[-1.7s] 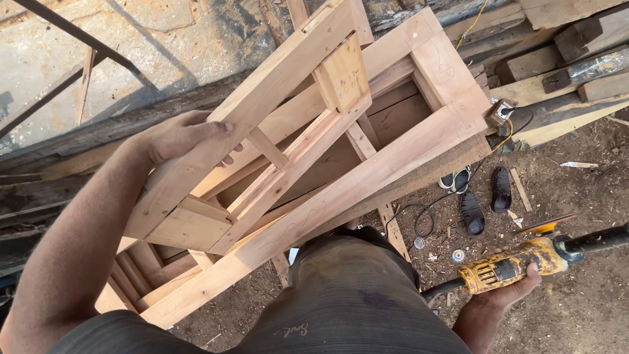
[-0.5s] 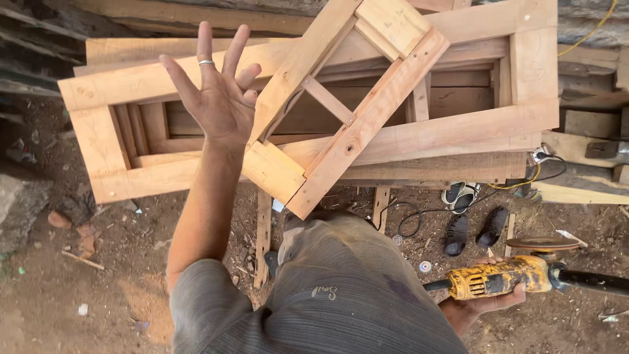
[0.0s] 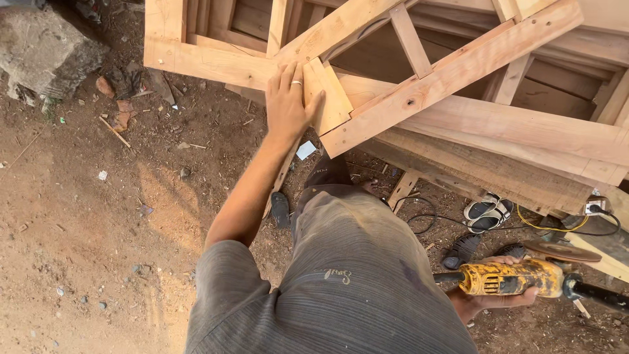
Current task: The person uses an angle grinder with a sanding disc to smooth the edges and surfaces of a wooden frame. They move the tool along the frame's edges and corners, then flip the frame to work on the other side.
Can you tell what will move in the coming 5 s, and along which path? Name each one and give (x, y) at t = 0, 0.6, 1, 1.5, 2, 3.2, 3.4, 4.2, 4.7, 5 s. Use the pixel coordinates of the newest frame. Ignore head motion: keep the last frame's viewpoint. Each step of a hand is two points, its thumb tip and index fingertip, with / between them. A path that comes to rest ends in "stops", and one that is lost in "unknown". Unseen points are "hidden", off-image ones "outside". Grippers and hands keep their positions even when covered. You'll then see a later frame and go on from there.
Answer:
yellow angle grinder with sanding disc: (526, 278) (532, 290) (534, 298) (541, 301) (540, 293) (527, 320) (527, 321) (549, 312) (593, 306) (617, 307)
short wooden frame with two openings: (410, 41) (450, 58) (447, 56) (427, 48) (423, 46) (466, 56) (482, 36) (468, 66) (474, 76) (474, 76)
left hand: (323, 90)/(298, 60) (369, 108)/(362, 75) (410, 160)/(417, 112) (353, 131)/(382, 89) (398, 125)/(416, 81) outside outside (428, 134)/(440, 89) (485, 285)/(529, 283) (526, 302)/(563, 282)
right hand: (538, 295)/(525, 264) (547, 305)/(536, 274) (545, 314)/(538, 282) (552, 315)/(543, 285) (549, 306)/(542, 275) (537, 333)/(531, 302) (538, 335)/(531, 306) (556, 326)/(549, 296) (606, 324)/(602, 284) (624, 326)/(616, 280)

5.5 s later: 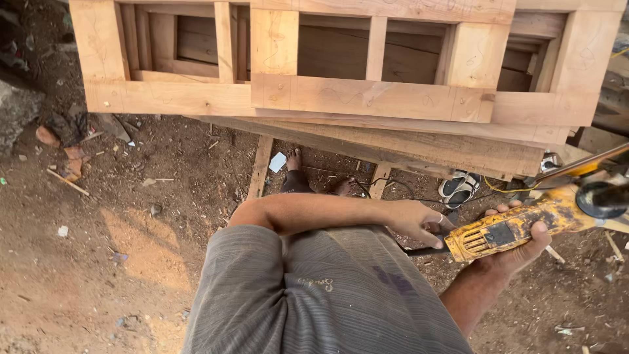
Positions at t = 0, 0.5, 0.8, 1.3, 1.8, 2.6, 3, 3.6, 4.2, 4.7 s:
yellow angle grinder with sanding disc: (536, 221) (396, 141) (310, 131) (285, 113) (315, 132) (344, 126) (315, 113) (320, 112) (393, 137) (436, 144)
left hand: (443, 250)/(460, 226) (321, 156)/(316, 131) (262, 156)/(268, 129) (236, 156)/(239, 118) (264, 171)/(271, 136) (288, 153)/(298, 120) (266, 149)/(268, 115) (270, 148)/(272, 115) (324, 158)/(345, 129) (364, 160)/(389, 132)
right hand: (538, 226)/(536, 202) (380, 162)/(424, 106) (303, 151)/(321, 91) (281, 122)/(293, 75) (310, 141)/(327, 95) (342, 133)/(368, 95) (309, 123)/(332, 79) (313, 120)/(337, 78) (386, 145)/(416, 111) (429, 150)/(457, 118)

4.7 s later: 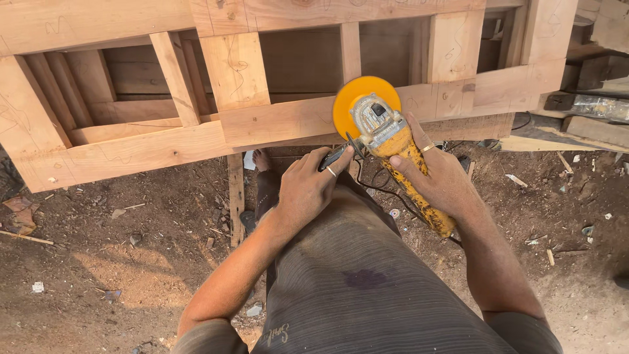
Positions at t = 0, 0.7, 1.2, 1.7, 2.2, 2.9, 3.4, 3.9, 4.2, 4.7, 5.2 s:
yellow angle grinder with sanding disc: (399, 148) (448, 151) (482, 149) (494, 165) (457, 164) (470, 151) (485, 172) (458, 83) (454, 28) outside outside
left hand: (332, 176)/(351, 148) (375, 168)/(405, 144) (404, 166)/(441, 139) (417, 176)/(458, 149) (382, 173)/(419, 149) (397, 160)/(433, 137) (415, 173)/(454, 150) (390, 82)/(431, 58) (382, 16)/outside (312, 8)/outside (224, 28)/outside
right hand: (393, 158)/(414, 114) (445, 156)/(467, 116) (478, 155)/(498, 117) (495, 172)/(518, 141) (457, 170)/(477, 135) (468, 157)/(490, 124) (486, 171)/(507, 146) (463, 89)/(481, 63) (460, 16)/outside outside outside

